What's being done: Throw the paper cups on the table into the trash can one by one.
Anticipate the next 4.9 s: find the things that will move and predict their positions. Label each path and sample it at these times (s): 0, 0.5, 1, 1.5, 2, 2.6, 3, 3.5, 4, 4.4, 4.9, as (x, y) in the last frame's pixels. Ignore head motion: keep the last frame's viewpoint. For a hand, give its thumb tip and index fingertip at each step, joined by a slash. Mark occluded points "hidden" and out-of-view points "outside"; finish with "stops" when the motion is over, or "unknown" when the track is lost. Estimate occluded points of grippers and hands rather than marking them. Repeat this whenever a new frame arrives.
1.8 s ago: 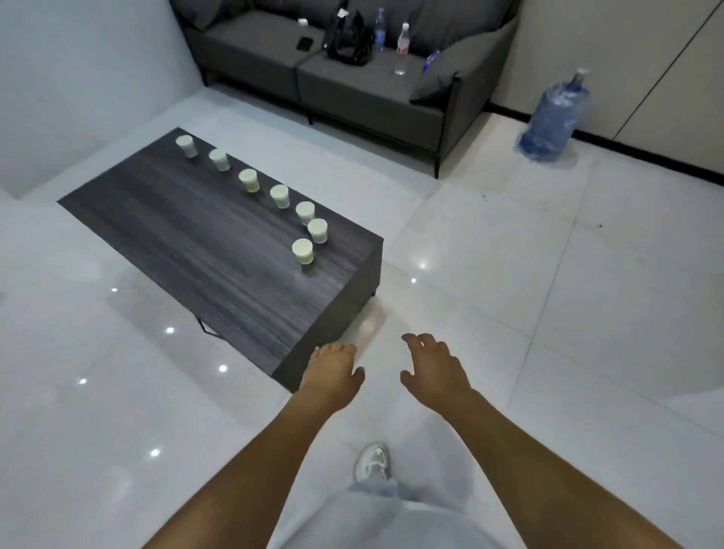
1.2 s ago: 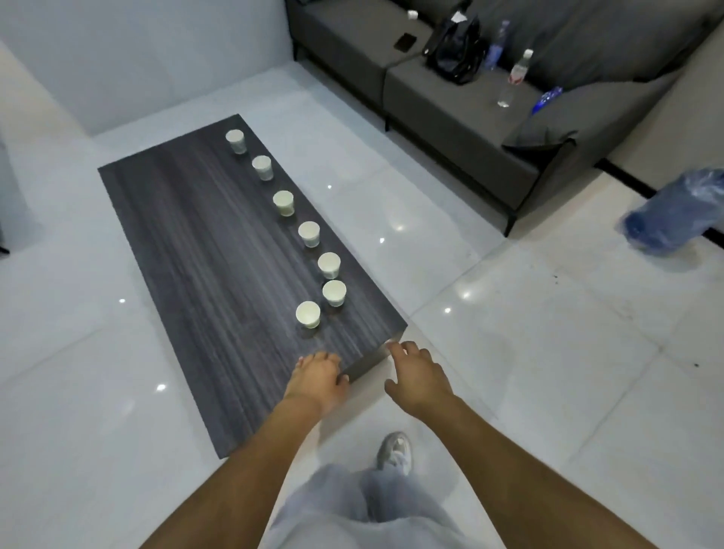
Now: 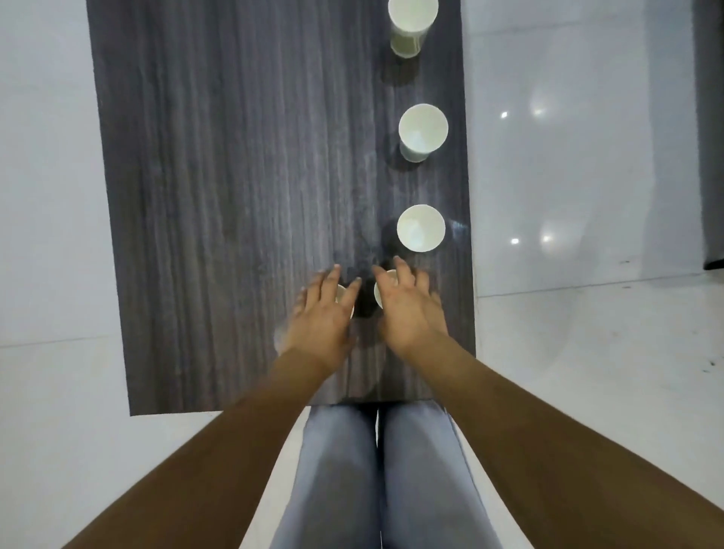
white paper cup: (342, 301) (301, 342) outside outside outside outside outside outside outside outside outside
white paper cup: (386, 290) (365, 324) outside outside outside outside outside outside outside outside outside
left hand: (353, 327)/(355, 272) (302, 362)/(303, 311) outside outside outside outside outside outside outside outside outside
right hand: (388, 319)/(377, 266) (369, 347)/(352, 299) outside/(67, 522) outside outside outside outside outside outside outside outside

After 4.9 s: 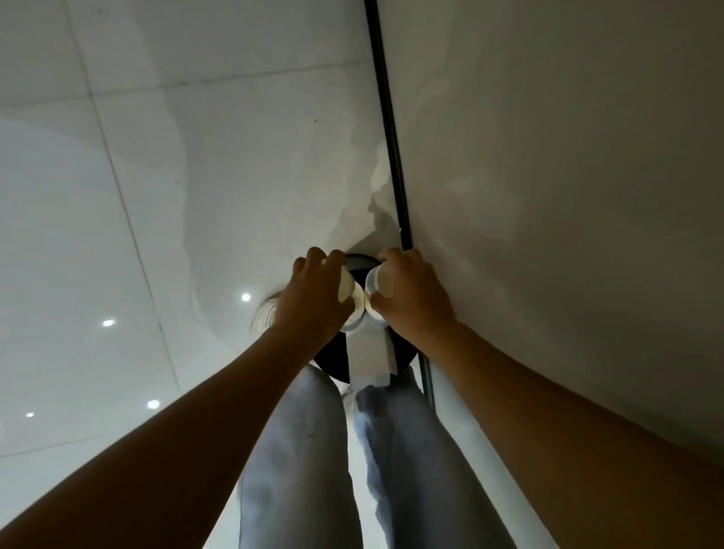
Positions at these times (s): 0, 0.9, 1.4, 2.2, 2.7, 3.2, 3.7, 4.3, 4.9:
left hand: (355, 299)/(342, 257) (328, 331)/(315, 275) outside unknown
right hand: (370, 293)/(381, 254) (353, 329)/(360, 272) outside unknown

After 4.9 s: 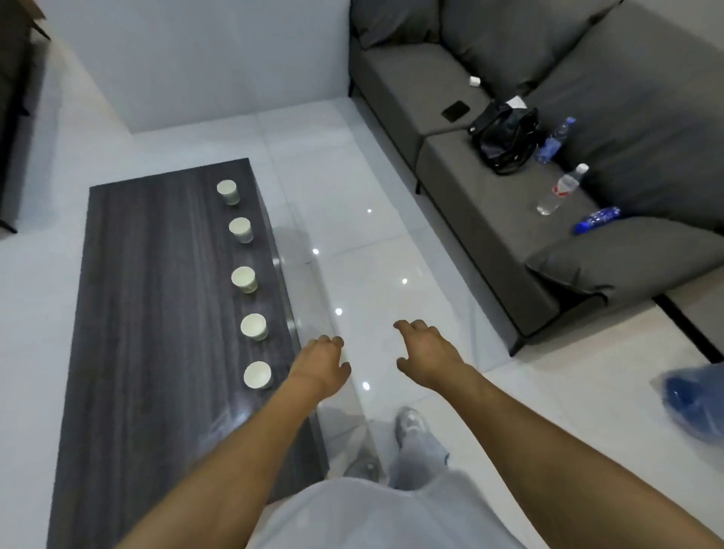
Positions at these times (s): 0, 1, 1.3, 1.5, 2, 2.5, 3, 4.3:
white paper cup: (258, 376) (258, 376) (258, 376) (258, 376) (262, 374) (266, 450) outside hidden
white paper cup: (255, 327) (255, 327) (255, 327) (255, 327) (262, 332) (245, 396) outside hidden
left hand: (347, 359)/(338, 341) (252, 334)/(243, 336) (248, 347)/(238, 354) (257, 355)/(239, 363) (270, 377)/(253, 369) (278, 438)/(246, 452) outside unknown
right hand: (405, 355)/(398, 320) (268, 283)/(252, 276) (253, 299)/(230, 298) (255, 324)/(226, 328) (271, 331)/(250, 337) (260, 389)/(231, 408) outside unknown

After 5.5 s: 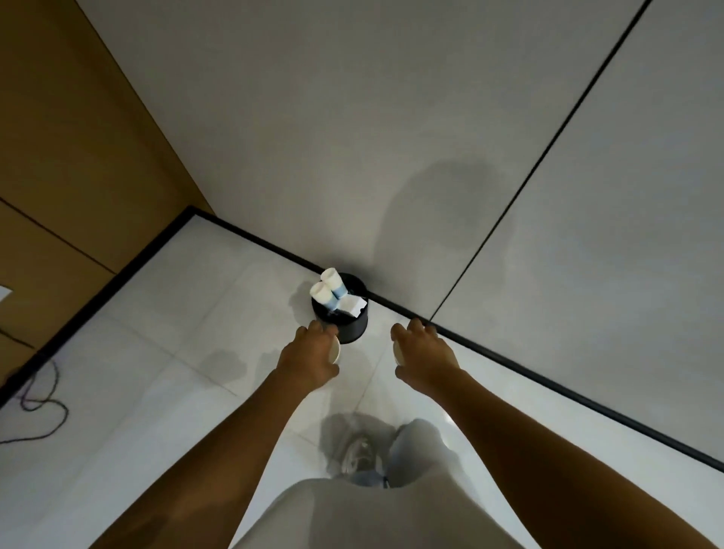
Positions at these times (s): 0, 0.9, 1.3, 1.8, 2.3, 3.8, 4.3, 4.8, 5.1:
white paper cup: (334, 350) (289, 249) (290, 260) (318, 285) (316, 284) hidden hidden hidden hidden
white paper cup: (398, 352) (328, 223) (319, 236) (325, 275) (325, 273) hidden hidden hidden hidden
left hand: (339, 364)/(334, 327) (297, 249)/(278, 240) (295, 260)/(280, 254) (324, 286)/(310, 280) (324, 288)/(307, 282) outside outside unknown
right hand: (402, 364)/(396, 333) (329, 226)/(319, 211) (317, 243)/(313, 230) (326, 278)/(318, 269) (330, 280)/(317, 270) outside outside unknown

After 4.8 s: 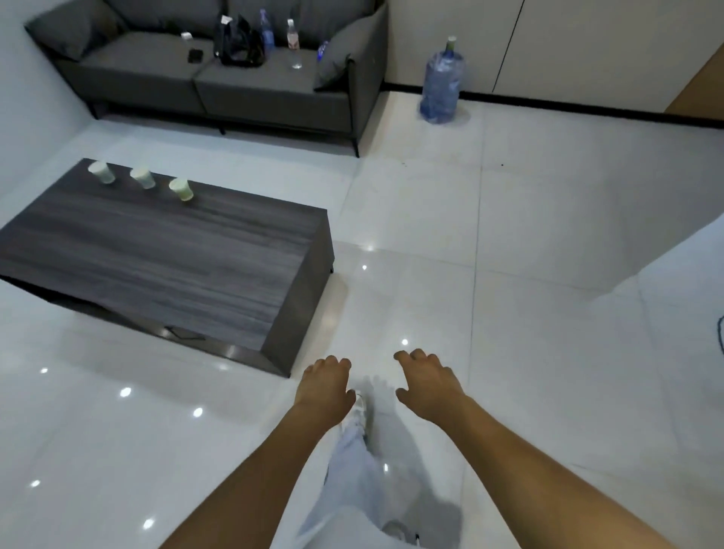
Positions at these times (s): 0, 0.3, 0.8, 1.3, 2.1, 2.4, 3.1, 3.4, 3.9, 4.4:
white paper cup: (181, 189) (181, 189) (181, 189) (181, 189) (181, 189) (181, 189) (181, 189) (181, 189) (181, 189) (175, 162)
white paper cup: (143, 178) (143, 178) (143, 178) (143, 178) (143, 178) (143, 178) (143, 178) (143, 178) (143, 178) (138, 160)
left hand: (354, 384)/(348, 363) (347, 265)/(342, 254) (358, 161)/(353, 160) (316, 110)/(309, 111) (221, 80)/(210, 85) (194, 86)/(185, 95) (143, 128)/(139, 140) (147, 144)/(146, 156) (179, 180)/(169, 193) (178, 159)/(169, 171)
right hand: (400, 385)/(398, 352) (386, 266)/(386, 246) (394, 155)/(391, 145) (343, 98)/(337, 93) (237, 64)/(225, 66) (197, 67)/(182, 72) (124, 107)/(112, 114) (120, 133)/(110, 145) (149, 168)/(137, 183) (140, 152)/(135, 167)

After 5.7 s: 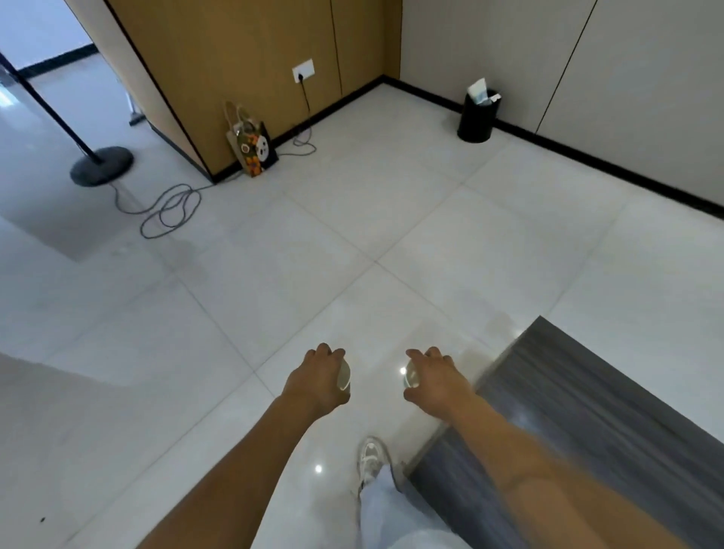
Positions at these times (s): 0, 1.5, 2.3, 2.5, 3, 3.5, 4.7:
white paper cup: (342, 375) (480, 56) (497, 5) (501, 3) (483, 9) (474, 32) (474, 68)
white paper cup: (411, 375) (520, 64) (526, 8) (530, 2) outside (495, 27) (479, 65)
left hand: (349, 388)/(342, 347) (482, 58)/(484, 50) (500, 7)/(497, 1) (506, 3)/outside (488, 6)/(478, 7) (479, 28)/(467, 29) (474, 68)/(462, 69)
right hand: (405, 390)/(407, 349) (514, 64)/(524, 57) (522, 9)/(528, 5) (527, 2)/outside (512, 0)/outside (493, 27)/(492, 26) (479, 66)/(471, 65)

